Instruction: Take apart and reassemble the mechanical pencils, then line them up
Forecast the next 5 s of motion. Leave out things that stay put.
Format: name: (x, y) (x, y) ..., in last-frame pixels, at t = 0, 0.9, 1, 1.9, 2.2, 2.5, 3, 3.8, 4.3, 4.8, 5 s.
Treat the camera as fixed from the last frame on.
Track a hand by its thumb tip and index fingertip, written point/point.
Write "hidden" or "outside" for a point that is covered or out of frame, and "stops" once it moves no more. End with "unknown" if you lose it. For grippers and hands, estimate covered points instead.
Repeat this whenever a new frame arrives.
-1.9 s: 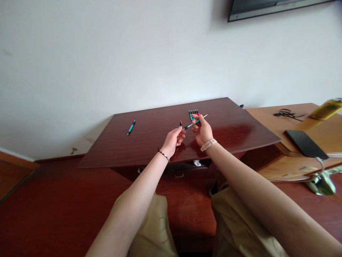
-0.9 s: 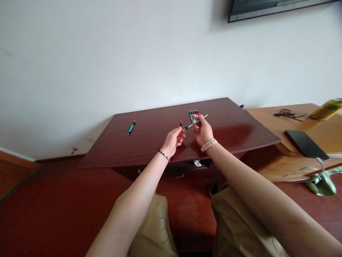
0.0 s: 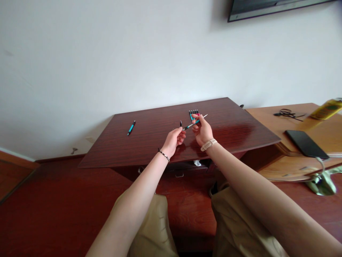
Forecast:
teal mechanical pencil body: (195, 123) (196, 123) (196, 122) (196, 121) (196, 122) (194, 123) (186, 130) stops
left hand: (183, 127)/(184, 134) (186, 129)/(186, 134) (186, 129)/(185, 134) (186, 130)/(186, 134) (185, 130)/(185, 134) (176, 126)/(177, 130) (167, 127)/(168, 126) (172, 126)/(174, 127) (173, 129)/(176, 128) stops
right hand: (200, 112)/(194, 116) (200, 111)/(194, 116) (200, 112)/(194, 116) (201, 112)/(195, 115) (200, 112)/(194, 115) (198, 112)/(190, 118) (183, 123)/(180, 129) (181, 124)/(177, 129) stops

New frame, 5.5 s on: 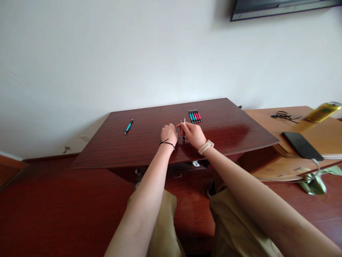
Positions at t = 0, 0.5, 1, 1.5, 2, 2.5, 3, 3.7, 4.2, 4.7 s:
tiny metal spring: hidden hidden hidden (179, 117) (182, 117) (184, 116) (185, 117) (186, 120) stops
left hand: (173, 132)/(173, 130) (172, 132)/(173, 131) (171, 129)/(173, 130) (177, 117)/(175, 116) (181, 116)/(179, 116) (183, 115)/(180, 116) (185, 117)/(183, 116) (185, 121)/(184, 119) (186, 122)/(185, 121) (186, 121)/(185, 122)
right hand: (181, 123)/(177, 129) (181, 123)/(177, 129) (181, 124)/(178, 130) (182, 124)/(178, 131) (181, 124)/(183, 135) stops

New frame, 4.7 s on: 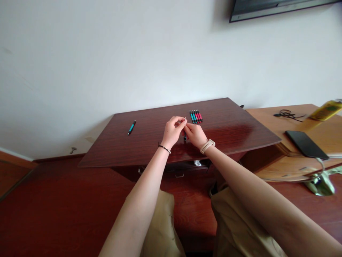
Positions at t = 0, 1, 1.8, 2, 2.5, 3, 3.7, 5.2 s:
teal mechanical pencil body: (185, 131) (185, 132) (185, 131) (185, 131) (185, 131) (184, 130) (176, 129) (175, 131)
left hand: (186, 121)/(185, 122) (185, 122)/(185, 123) (186, 123)/(185, 124) (186, 122)/(185, 124) (186, 122)/(185, 124) (185, 123)/(184, 124) (177, 123)/(175, 125) (174, 123)/(174, 126)
right hand: (182, 124)/(184, 135) (182, 126)/(184, 135) (184, 137)/(182, 129) (185, 139)/(185, 136) (186, 138)/(186, 138) (185, 137)/(185, 136) (178, 136)/(179, 137) (183, 129)/(179, 126)

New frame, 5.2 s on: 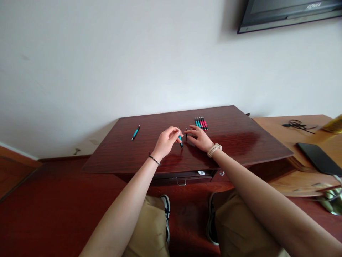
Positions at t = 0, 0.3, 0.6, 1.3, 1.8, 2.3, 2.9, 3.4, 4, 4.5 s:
black pencil end section: (186, 136) (186, 134) (191, 125) (191, 126) (191, 128) (186, 132) (185, 133) (185, 134) (185, 133) (187, 131)
left hand: (181, 132)/(180, 134) (181, 132)/(180, 134) (180, 132)/(180, 134) (183, 133)/(182, 134) (183, 133)/(183, 134) (181, 134)/(181, 131) (181, 137)/(182, 132) (181, 138)/(183, 135) (185, 145)/(184, 146) (187, 144)/(185, 144)
right hand: (189, 137)/(184, 133) (186, 138)/(183, 134) (190, 131)/(186, 125) (187, 133)/(179, 125) (186, 134)/(178, 128) (186, 137)/(176, 133) (187, 139)/(176, 133) (186, 140)/(176, 134) (187, 141)/(178, 133) (188, 139)/(180, 131)

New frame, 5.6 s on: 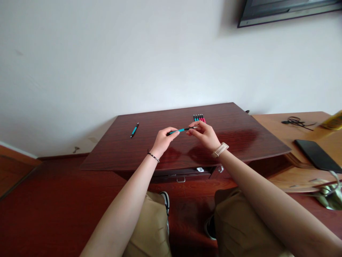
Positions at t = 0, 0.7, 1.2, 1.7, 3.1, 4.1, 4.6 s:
teal mechanical pencil body: (179, 131) (182, 129) (178, 125) (175, 120) (175, 121) (178, 122) (182, 124)
black pencil end section: (189, 128) (190, 128) (188, 123) (184, 118) (185, 118) (187, 121) (191, 124)
left hand: (179, 133)/(179, 133) (181, 130)/(179, 130) (177, 125)/(175, 125) (175, 120)/(174, 120) (175, 120)/(173, 121) (179, 122)/(177, 122) (182, 123)/(181, 123)
right hand: (190, 131)/(190, 128) (192, 129)/(191, 129) (191, 123)/(189, 122) (188, 116)/(187, 118) (189, 117)/(190, 114) (190, 117)/(188, 118) (193, 116)/(192, 123)

